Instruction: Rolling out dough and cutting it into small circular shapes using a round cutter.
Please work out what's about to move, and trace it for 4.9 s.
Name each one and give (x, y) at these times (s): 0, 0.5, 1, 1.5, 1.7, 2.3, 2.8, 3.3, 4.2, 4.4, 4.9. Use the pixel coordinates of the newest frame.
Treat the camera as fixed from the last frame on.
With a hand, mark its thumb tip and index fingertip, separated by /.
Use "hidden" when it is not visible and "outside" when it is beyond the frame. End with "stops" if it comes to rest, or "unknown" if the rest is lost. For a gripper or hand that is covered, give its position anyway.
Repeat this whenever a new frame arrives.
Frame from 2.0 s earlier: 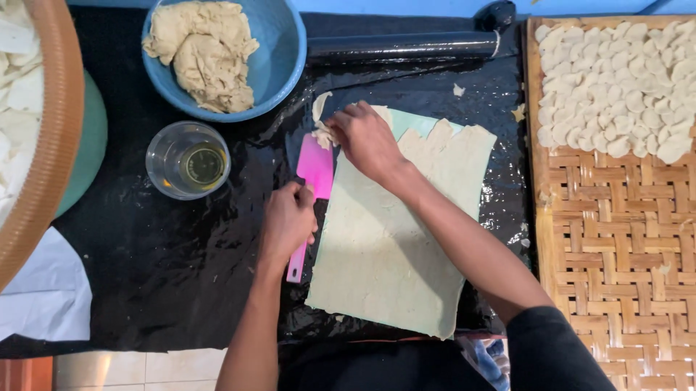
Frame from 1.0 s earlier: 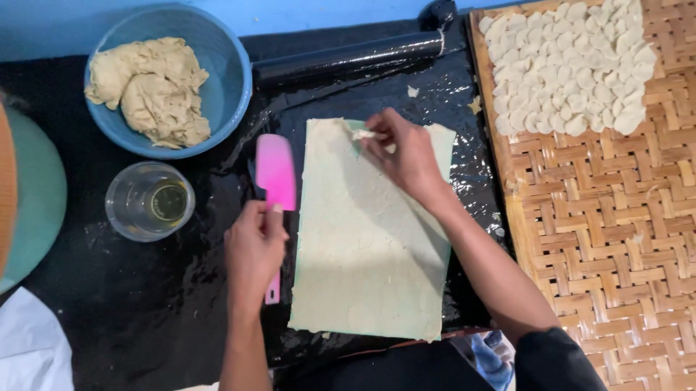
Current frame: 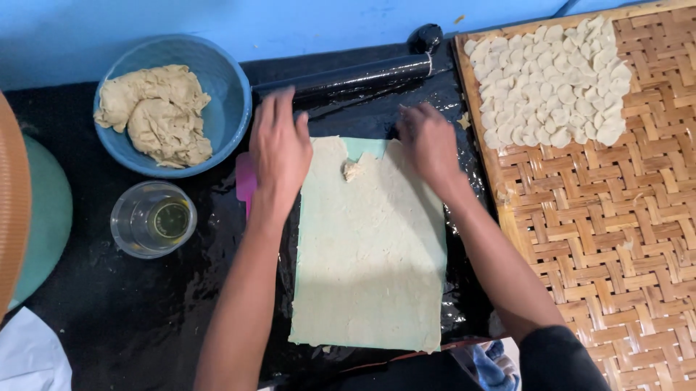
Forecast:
black rolling pin: (340, 81) (342, 75) (343, 74) (310, 84) (324, 98) (373, 179) (363, 169) (364, 155) (367, 196) (366, 184) (362, 166)
dough sheet on green mat: (370, 244) (370, 244) (370, 244) (372, 240) (382, 242) (381, 231) stops
left hand: (302, 117)/(289, 89) (320, 108)/(300, 83) (320, 112)/(299, 91) (309, 165)/(287, 151) (315, 176)/(294, 160) (341, 203)/(335, 169) (347, 164)/(325, 132) (347, 176)/(337, 144) (330, 219)/(334, 186) (333, 205)/(334, 176) (341, 162)/(322, 136)
right hand: (404, 124)/(404, 111) (390, 126)/(383, 123) (360, 184)/(352, 167) (434, 157)/(446, 145) (438, 151)/(448, 143) (422, 152)/(437, 118) (385, 143)/(396, 109) (393, 107)/(411, 85) (387, 200)/(402, 157) (389, 186)/(399, 145) (380, 144)/(391, 110)

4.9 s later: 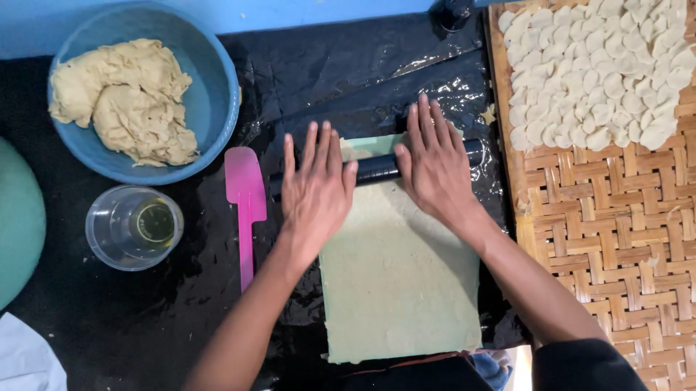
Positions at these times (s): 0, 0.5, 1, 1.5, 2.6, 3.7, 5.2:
black rolling pin: (377, 169) (376, 170) (386, 195) (390, 164) (392, 95) (370, 59) (367, 49)
torn dough scrap: hidden hidden hidden hidden hidden (360, 106) (328, 106)
left hand: (354, 165)/(332, 131) (359, 161)/(324, 115) (349, 216)/(348, 185) (371, 167)/(341, 126) (340, 111)/(344, 82) (331, 75)/(303, 65) (329, 68)/(301, 60)
right hand: (400, 146)/(416, 104) (405, 151)/(422, 104) (417, 204)/(435, 162) (400, 167)/(419, 121) (404, 3)/(422, 18) (380, 104)/(382, 96) (326, 110)/(336, 96)

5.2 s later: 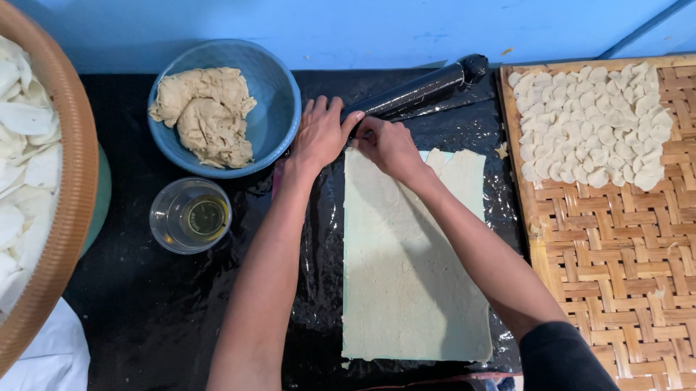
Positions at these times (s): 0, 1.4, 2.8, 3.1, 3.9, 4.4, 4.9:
torn dough scrap: (356, 142) (411, 147) (412, 173) (416, 171) (411, 171) (415, 171) (416, 169)
right hand: (354, 144)/(363, 135) (419, 141)/(419, 135) (424, 175)/(421, 163) (429, 172)/(428, 153) (432, 169)/(429, 167) (437, 164)/(426, 170) (430, 163)/(426, 163)

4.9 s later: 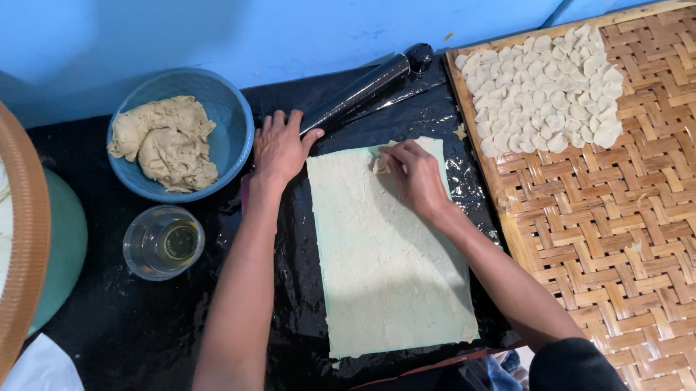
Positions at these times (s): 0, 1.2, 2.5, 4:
black rolling pin: (341, 103) (344, 147) (315, 210) (345, 200)
dough sheet on green mat: (390, 250) (391, 252) (368, 258) (368, 258)
left hand: (320, 132)/(297, 116) (319, 211)/(298, 179) (302, 272)/(278, 246) (353, 214)/(325, 179)
right hand: (388, 157)/(385, 158) (423, 143)/(430, 147) (385, 173)/(388, 168) (392, 183)/(395, 148)

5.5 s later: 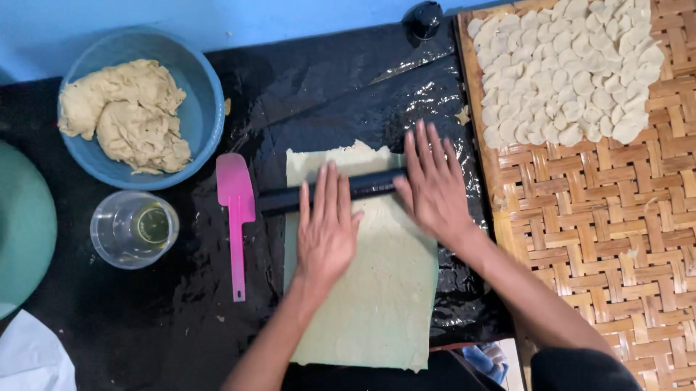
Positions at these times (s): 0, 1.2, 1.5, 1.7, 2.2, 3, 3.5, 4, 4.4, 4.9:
black rolling pin: (353, 188) (349, 165) (347, 185) (349, 161) (348, 135) (337, 98) (283, 209) (267, 219) stops
left hand: (364, 217)/(340, 177) (359, 142)/(330, 108) (363, 185)/(332, 148) (364, 138)/(336, 102) (348, 133)/(335, 105) (304, 135)/(291, 136) (248, 256)/(251, 242) (237, 265)/(243, 253) (240, 268)/(245, 256) (242, 266)/(249, 254)
right hand: (398, 176)/(413, 132) (381, 130)/(390, 93) (381, 174)/(393, 132) (385, 127)/(395, 89) (390, 68)/(402, 51) (398, 139)/(403, 132) (394, 136)/(396, 133) (378, 137)/(391, 135) (371, 125)/(380, 125) (369, 125)/(372, 118)

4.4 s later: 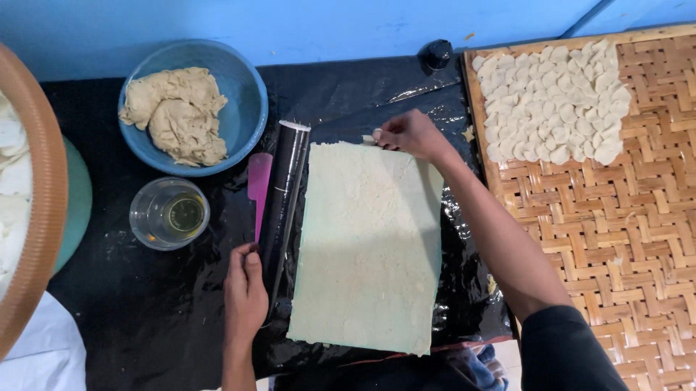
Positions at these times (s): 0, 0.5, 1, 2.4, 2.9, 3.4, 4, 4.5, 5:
black rolling pin: (278, 215) (278, 214) (281, 215) (265, 210) (229, 246) (240, 249) (229, 259) stops
black round cutter: (436, 54) (436, 54) (436, 54) (436, 54) (436, 54) (436, 54) (457, 52) (464, 176) (461, 162)
dough sheet on green mat: (370, 248) (370, 248) (370, 248) (370, 248) (370, 248) (370, 248) (377, 248) (368, 246) (399, 243)
small dough trimming: (371, 138) (366, 136) (350, 133) (385, 142) (223, 131) (228, 148) stops
left hand: (252, 254)/(255, 248) (253, 253)/(258, 247) (257, 250)/(261, 245) (256, 246)/(259, 241) (231, 297)/(225, 292) (248, 291)/(215, 292) (311, 172)/(304, 164) (306, 173)/(304, 176) (318, 180)/(323, 179)
right hand: (375, 135)/(382, 138) (373, 136)/(375, 133) (346, 141)/(348, 137) (385, 147)/(400, 143) (239, 135)/(229, 124) (344, 138)/(344, 121) (441, 74)/(442, 39) (458, 173)/(469, 168) (460, 156)/(471, 153)

